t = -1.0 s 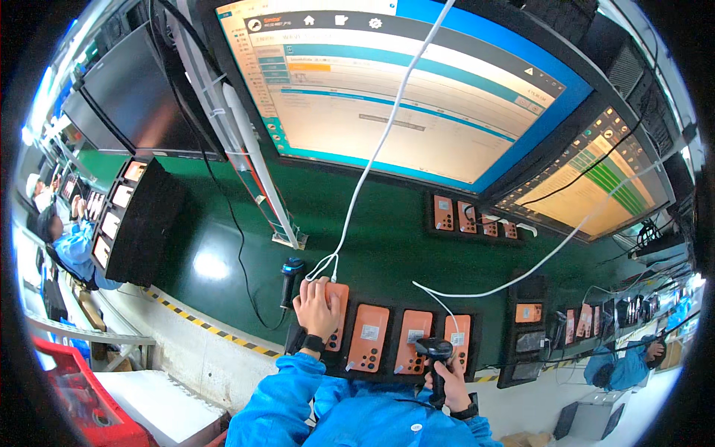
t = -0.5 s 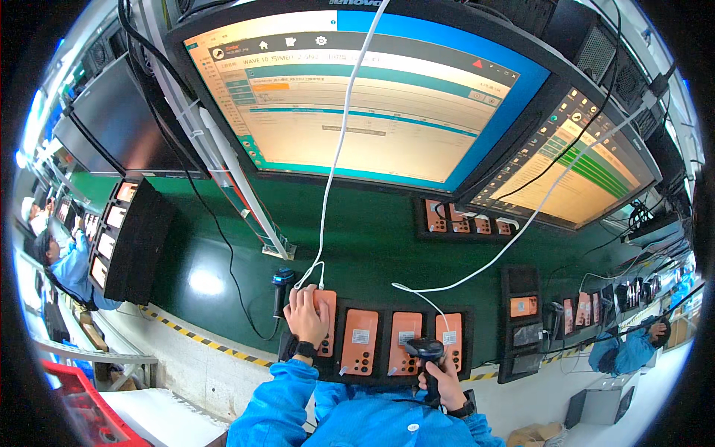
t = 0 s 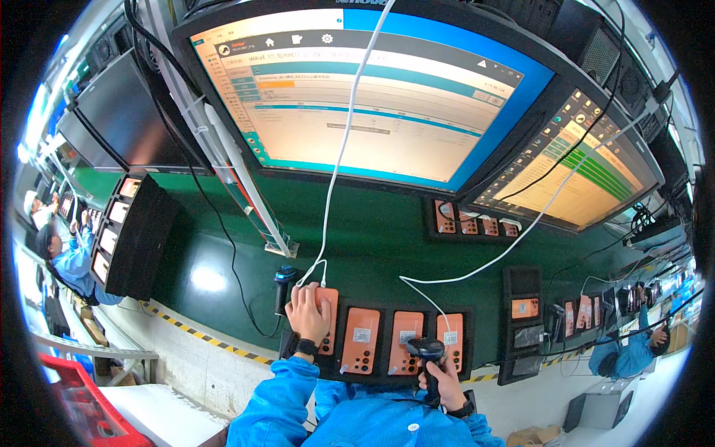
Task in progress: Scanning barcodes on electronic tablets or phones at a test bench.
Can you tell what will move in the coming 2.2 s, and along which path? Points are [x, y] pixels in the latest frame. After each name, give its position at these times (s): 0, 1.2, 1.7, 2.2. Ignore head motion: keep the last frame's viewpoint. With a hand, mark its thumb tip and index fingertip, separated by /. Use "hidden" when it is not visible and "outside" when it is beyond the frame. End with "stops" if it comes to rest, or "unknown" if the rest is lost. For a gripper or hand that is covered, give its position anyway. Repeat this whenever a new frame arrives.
black handheld barcode scanner: [427, 355] [418, 350] [460, 334] [467, 319]
left hand: [322, 299]/[315, 285] [319, 300]/[311, 285] [353, 327]/[348, 310] [401, 364]/[406, 338]
right hand: [428, 364]/[429, 358] [418, 360]/[415, 359] [458, 341]/[458, 342] [458, 323]/[467, 326]

